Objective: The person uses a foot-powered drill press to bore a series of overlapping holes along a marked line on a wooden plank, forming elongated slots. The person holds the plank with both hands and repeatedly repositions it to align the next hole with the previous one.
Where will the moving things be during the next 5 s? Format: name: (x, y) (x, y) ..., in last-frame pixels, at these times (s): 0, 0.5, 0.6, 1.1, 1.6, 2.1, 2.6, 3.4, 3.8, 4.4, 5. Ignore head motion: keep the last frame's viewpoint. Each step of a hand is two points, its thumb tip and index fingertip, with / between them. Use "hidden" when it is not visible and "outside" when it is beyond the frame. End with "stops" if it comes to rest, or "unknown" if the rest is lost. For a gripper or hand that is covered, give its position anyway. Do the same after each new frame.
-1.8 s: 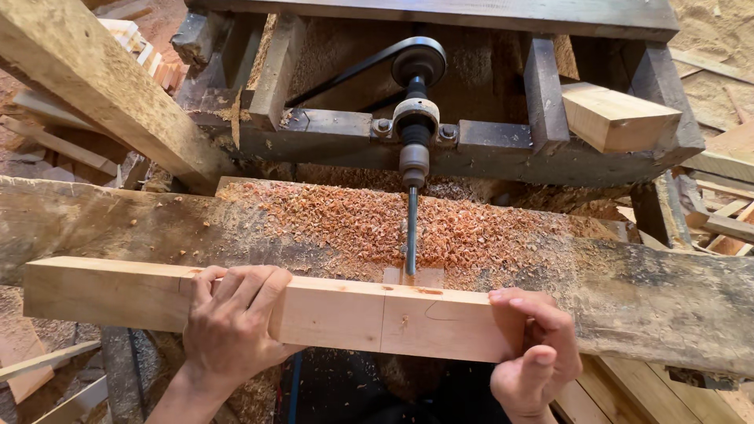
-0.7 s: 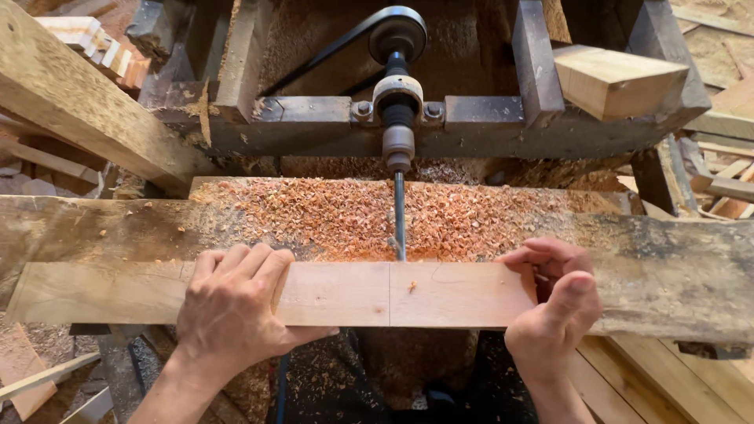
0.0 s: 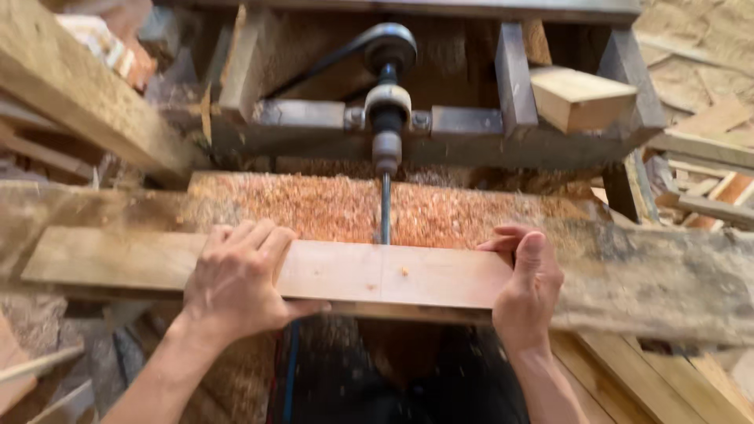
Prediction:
long pale wooden plank with slots: (271, 267) (264, 294) (264, 290) (258, 283) (262, 280) (261, 277) (261, 274) (259, 268) (255, 262) (245, 294) (250, 279)
left hand: (334, 306)/(283, 253) (315, 310)/(274, 262) (319, 319)/(275, 259) (318, 322)/(274, 260) (318, 322)/(274, 256) (316, 321)/(277, 250) (319, 317)/(276, 249) (320, 307)/(274, 250) (322, 306)/(270, 247) (300, 307)/(261, 264) (311, 315)/(267, 255)
right hand: (532, 244)/(494, 241) (538, 354)/(508, 288) (543, 327)/(510, 274) (543, 285)/(495, 262) (540, 280)/(495, 261) (531, 280)/(488, 257) (532, 265)/(496, 239) (526, 248)/(490, 234) (525, 232)/(490, 223) (515, 369)/(497, 293) (528, 281)/(489, 257)

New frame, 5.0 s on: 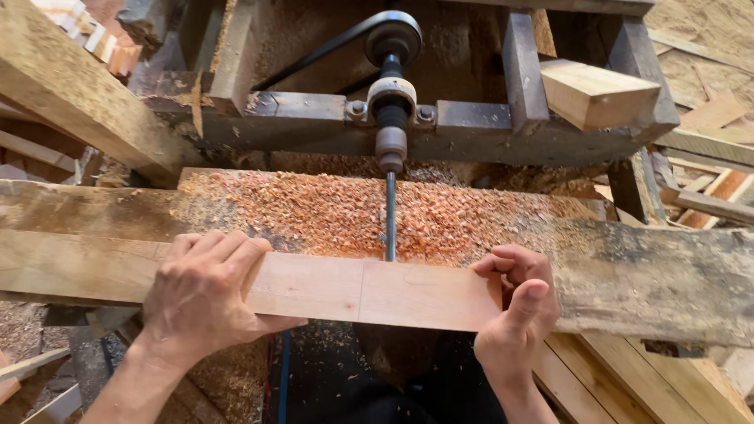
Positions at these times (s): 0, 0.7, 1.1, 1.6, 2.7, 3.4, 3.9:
long pale wooden plank with slots: (245, 281) (244, 282) (244, 281) (244, 279) (251, 276) (244, 270) (227, 293)
left hand: (309, 318)/(262, 255) (306, 321)/(263, 256) (307, 320)/(261, 256) (309, 322)/(262, 257) (313, 317)/(262, 254) (323, 310)/(262, 244) (299, 309)/(247, 256)
right hand: (540, 284)/(496, 257) (541, 282)/(496, 261) (541, 276)/(494, 259) (539, 271)/(492, 255) (551, 252)/(513, 217) (528, 237)/(490, 219) (510, 378)/(492, 297)

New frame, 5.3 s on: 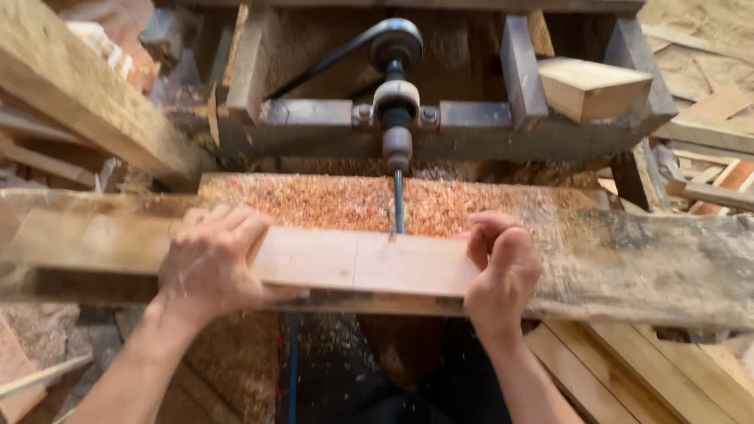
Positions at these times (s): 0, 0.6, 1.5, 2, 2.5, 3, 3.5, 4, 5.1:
long pale wooden plank with slots: (252, 256) (256, 255) (252, 253) (275, 252) (282, 254) (292, 254) (284, 267) (280, 287) (265, 285)
left hand: (311, 296)/(266, 237) (315, 300)/(273, 236) (311, 300)/(262, 244) (330, 296)/(280, 238) (331, 297)/(284, 239) (352, 291)/(301, 240) (350, 304)/(292, 261) (359, 303)/(293, 264) (339, 312)/(278, 268)
right hand: (514, 253)/(473, 237) (526, 256)/(481, 241) (517, 249)/(477, 230) (540, 256)/(499, 230) (543, 254)/(501, 233) (571, 249)/(524, 228) (556, 229)/(510, 213) (554, 222)/(507, 204) (542, 220)/(508, 217)

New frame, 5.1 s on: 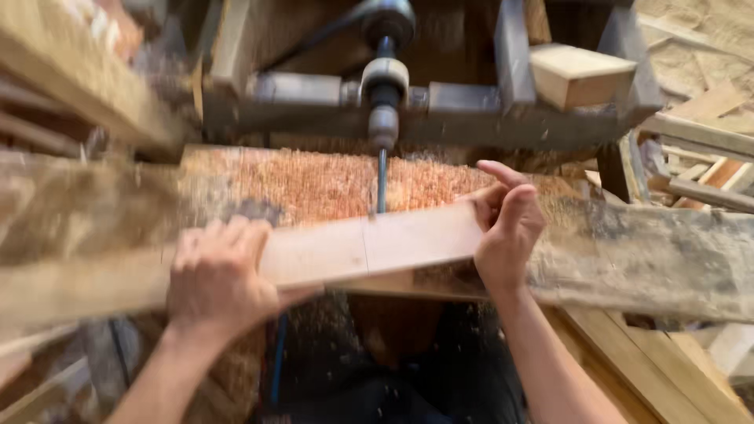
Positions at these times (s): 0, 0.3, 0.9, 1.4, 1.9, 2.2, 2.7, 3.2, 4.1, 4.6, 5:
long pale wooden plank with slots: (247, 260) (255, 251) (260, 247) (265, 236) (265, 261) (262, 260) (259, 261) (247, 265) (237, 269) (216, 268) (221, 245)
left hand: (321, 290)/(262, 246) (327, 282)/(267, 231) (332, 283)/(273, 238) (332, 272)/(280, 217) (340, 279)/(277, 231) (330, 281)/(270, 246) (332, 287)/(271, 245) (318, 287)/(259, 249) (313, 294)/(254, 251) (288, 292)/(233, 250) (298, 281)/(243, 235)
right hand: (523, 206)/(492, 202) (538, 209)/(495, 178) (548, 230)/(513, 195) (531, 206)/(499, 179) (524, 190)/(491, 164) (526, 196)/(492, 169) (528, 195)/(492, 165) (515, 189)/(478, 175) (507, 199)/(471, 168) (489, 203)/(457, 169) (491, 206)/(460, 172)

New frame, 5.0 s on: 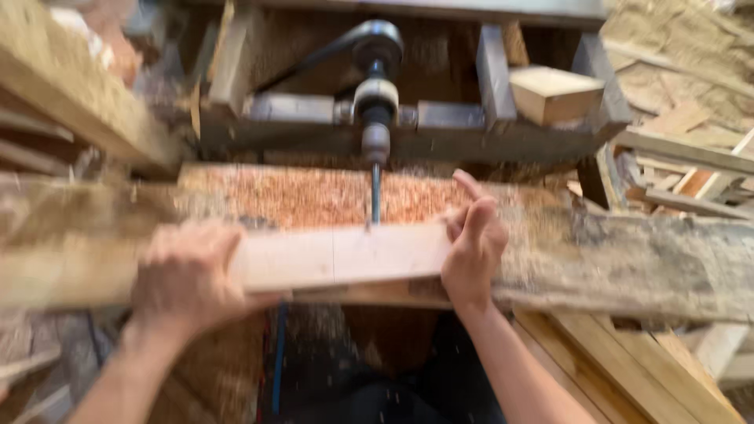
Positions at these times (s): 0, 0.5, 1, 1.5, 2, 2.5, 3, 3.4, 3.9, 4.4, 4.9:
long pale wooden plank with slots: (217, 263) (224, 241) (230, 223) (235, 229) (253, 237) (273, 232) (239, 268) (237, 261) (213, 264) (227, 242) (254, 238)
left hand: (293, 297)/(238, 252) (281, 283)/(235, 236) (273, 265)/(242, 209) (279, 270)/(243, 217) (298, 278)/(247, 215) (319, 279)/(275, 224) (313, 290)/(257, 248) (304, 290)/(247, 249) (286, 293)/(233, 247) (293, 279)/(244, 229) (311, 284)/(258, 238)
right hand: (479, 217)/(449, 186) (477, 225)/(447, 209) (464, 244)/(432, 215) (471, 228)/(438, 209) (488, 253)/(458, 234) (526, 238)/(485, 225) (495, 200)/(459, 193) (486, 210)/(456, 192) (473, 206)/(441, 187) (483, 212)/(448, 217) (511, 242)/(483, 214)

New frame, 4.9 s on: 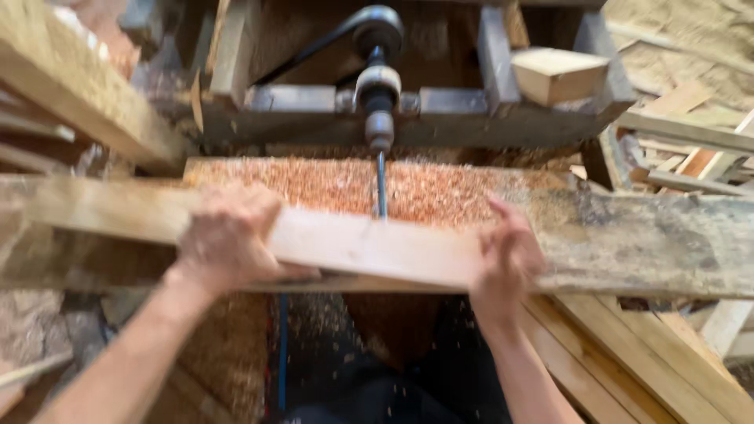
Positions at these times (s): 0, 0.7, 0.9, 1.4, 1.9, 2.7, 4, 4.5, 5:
long pale wooden plank with slots: (262, 232) (247, 250) (241, 254) (240, 255) (223, 250) (272, 236) (273, 234) (268, 247) (242, 257)
left hand: (320, 276)/(265, 232) (317, 284)/(266, 233) (308, 285)/(253, 240) (313, 284)/(261, 232) (285, 289)/(239, 232) (335, 274)/(283, 221) (346, 271)/(293, 224) (326, 286)/(293, 219) (321, 288)/(270, 238)
right hand: (519, 225)/(488, 201) (502, 197)/(468, 182) (486, 197)/(460, 173) (485, 194)/(455, 176) (467, 199)/(443, 176) (526, 194)/(492, 177) (480, 207)/(497, 174) (486, 224)/(493, 198) (490, 247)/(480, 232)

